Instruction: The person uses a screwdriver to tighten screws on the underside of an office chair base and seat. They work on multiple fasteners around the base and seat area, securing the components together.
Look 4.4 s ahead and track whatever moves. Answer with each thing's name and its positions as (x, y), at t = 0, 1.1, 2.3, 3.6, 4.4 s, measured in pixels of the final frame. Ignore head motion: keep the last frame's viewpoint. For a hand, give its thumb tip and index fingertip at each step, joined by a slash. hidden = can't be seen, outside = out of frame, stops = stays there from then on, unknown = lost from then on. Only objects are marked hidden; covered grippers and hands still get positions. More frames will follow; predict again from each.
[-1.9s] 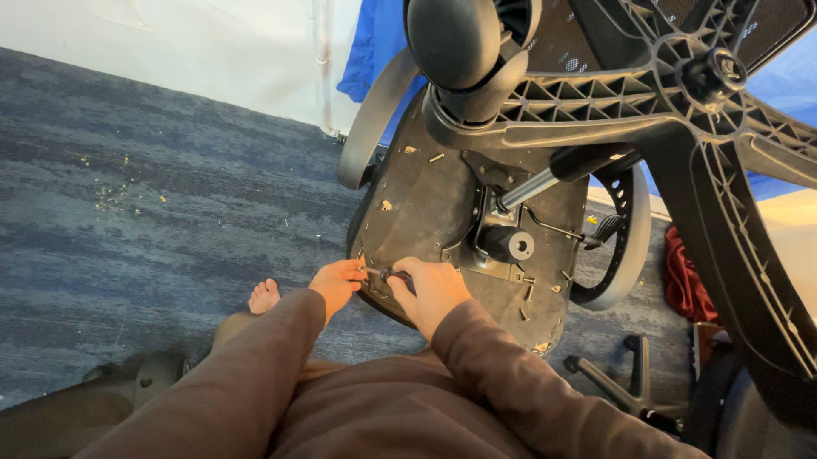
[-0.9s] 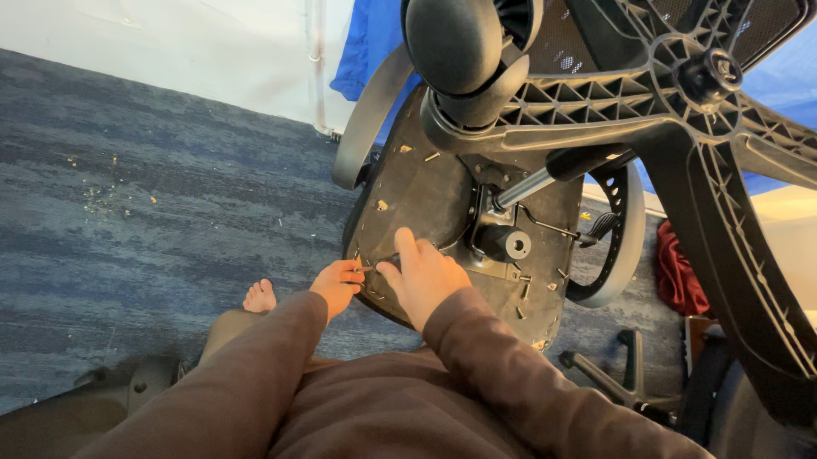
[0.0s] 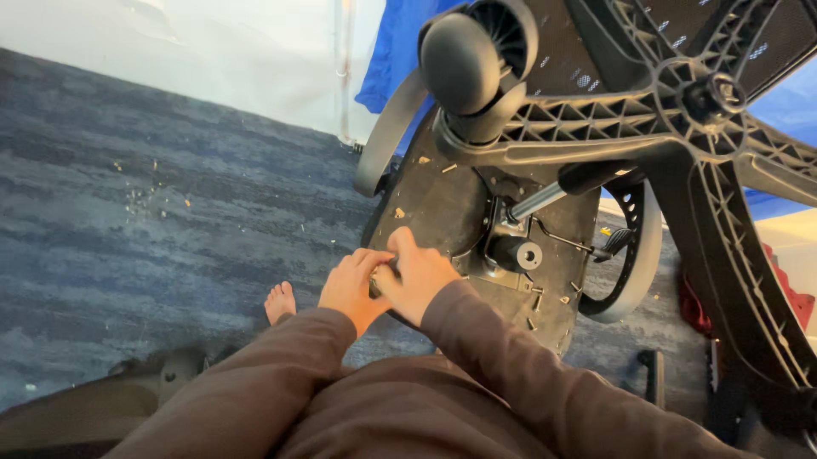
screwdriver with dark handle and grey end cap: (389, 268) (389, 275) (387, 287) (391, 274) (391, 277)
right hand: (384, 268)/(394, 246) (395, 287)/(387, 263) (378, 303)/(392, 273) (380, 280)/(394, 266) (385, 287)/(401, 269)

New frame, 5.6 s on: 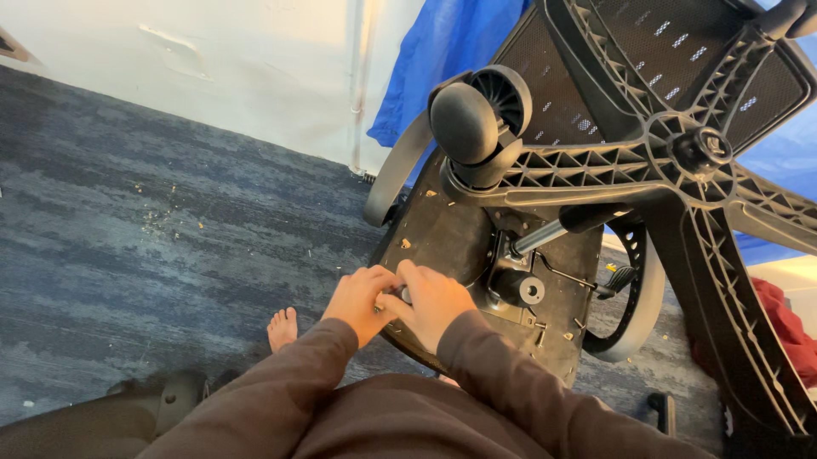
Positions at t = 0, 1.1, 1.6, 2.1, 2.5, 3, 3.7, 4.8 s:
screwdriver with dark handle and grey end cap: (398, 293) (390, 292) (396, 292) (389, 294) (390, 295) (384, 285) (387, 291) (385, 298)
left hand: (396, 307)/(400, 288) (389, 303)/(398, 275) (397, 313)/(395, 283) (391, 306)/(395, 286) (394, 310)/(399, 288) (388, 295)/(382, 274) (388, 310)/(387, 284) (390, 307)/(386, 291)
right hand: (387, 303)/(401, 284) (395, 306)/(389, 284) (388, 303)/(396, 280) (382, 307)/(402, 289) (382, 303)/(400, 287) (379, 302)/(388, 276) (379, 300)/(391, 283) (393, 308)/(382, 286)

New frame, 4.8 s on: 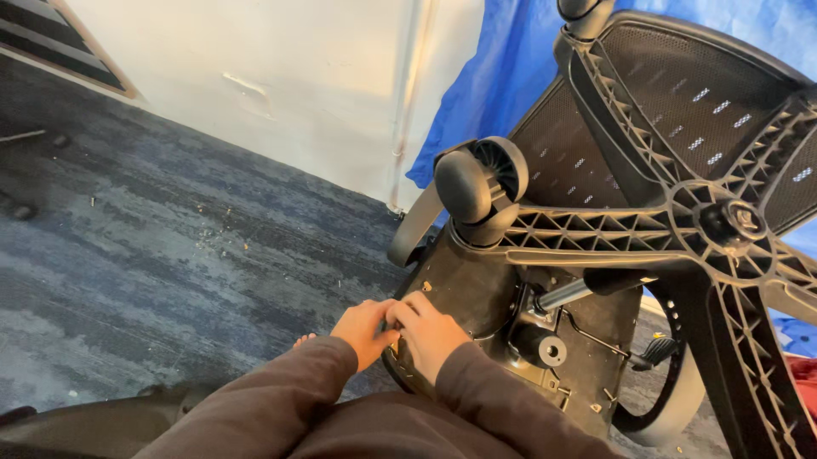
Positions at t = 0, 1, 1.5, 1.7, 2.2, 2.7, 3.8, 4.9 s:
screwdriver with dark handle and grey end cap: (392, 325) (401, 326) (395, 327) (402, 321) (396, 319) (401, 309) (404, 324) (402, 315)
left hand: (398, 335)/(396, 318) (400, 346)/(405, 321) (405, 340)/(413, 317) (410, 353)/(415, 305) (408, 330)/(412, 301) (401, 323)/(400, 301) (403, 343)/(403, 316) (405, 346)/(408, 303)
right hand: (395, 336)/(387, 314) (392, 337)/(405, 315) (399, 346)/(394, 318) (398, 333)/(404, 310) (393, 333)/(399, 310) (399, 332)/(402, 294) (394, 338)/(404, 317) (395, 328)/(399, 305)

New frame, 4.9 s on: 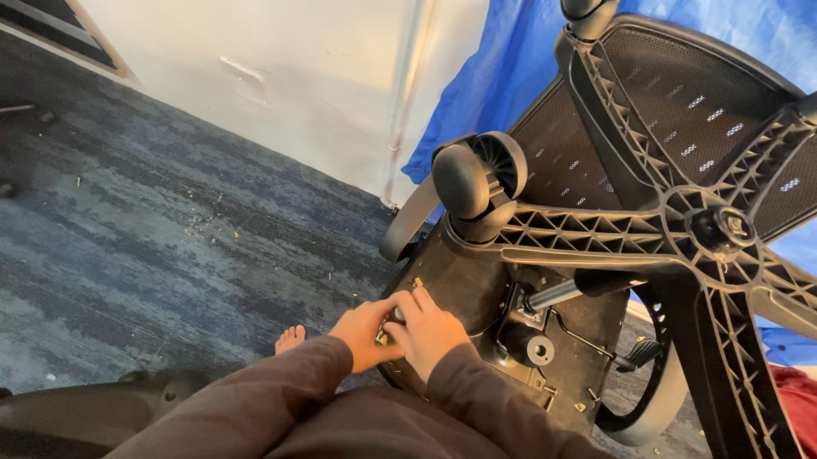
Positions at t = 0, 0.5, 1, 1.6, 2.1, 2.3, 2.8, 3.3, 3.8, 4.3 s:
screwdriver with dark handle and grey end cap: (394, 317) (387, 326) (383, 319) (379, 317) (386, 318) (377, 319) (390, 312) (385, 323) (378, 319) (386, 317)
left hand: (396, 348)/(401, 306) (387, 342)/(396, 318) (386, 331)/(389, 302) (384, 334)/(388, 306) (389, 345)/(393, 309) (388, 331)/(392, 300) (385, 339)/(391, 299) (384, 340)/(391, 313) (385, 333)/(393, 298) (390, 336)/(389, 297)
right hand: (388, 330)/(393, 307) (382, 340)/(394, 315) (380, 339)/(386, 309) (377, 328)/(381, 304) (376, 333)/(391, 306) (379, 334)/(377, 300) (379, 324)/(390, 303) (372, 333)/(385, 312) (382, 335)/(378, 305) (384, 332)/(381, 306)

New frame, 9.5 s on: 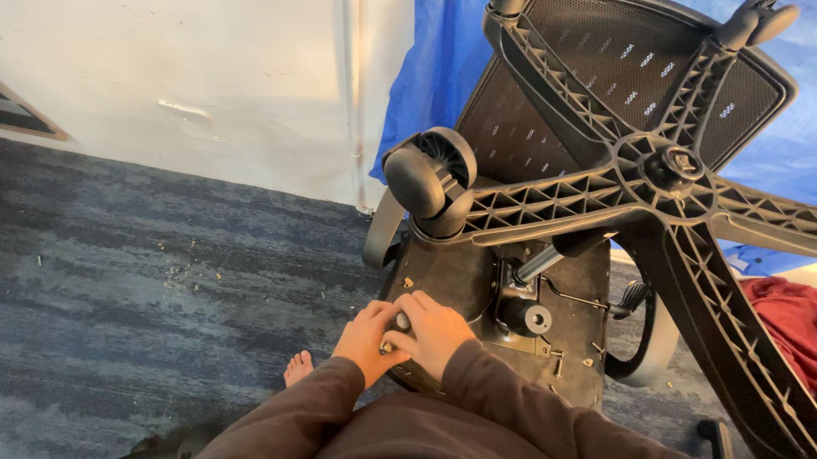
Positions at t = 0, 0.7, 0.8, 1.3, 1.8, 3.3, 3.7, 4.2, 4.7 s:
left hand: (401, 352)/(400, 306) (403, 351)/(400, 314) (400, 344)/(400, 319) (397, 338)/(399, 312) (405, 346)/(399, 313) (405, 346)/(401, 310) (407, 350)/(402, 307) (401, 351)/(401, 327) (397, 336)/(394, 312)

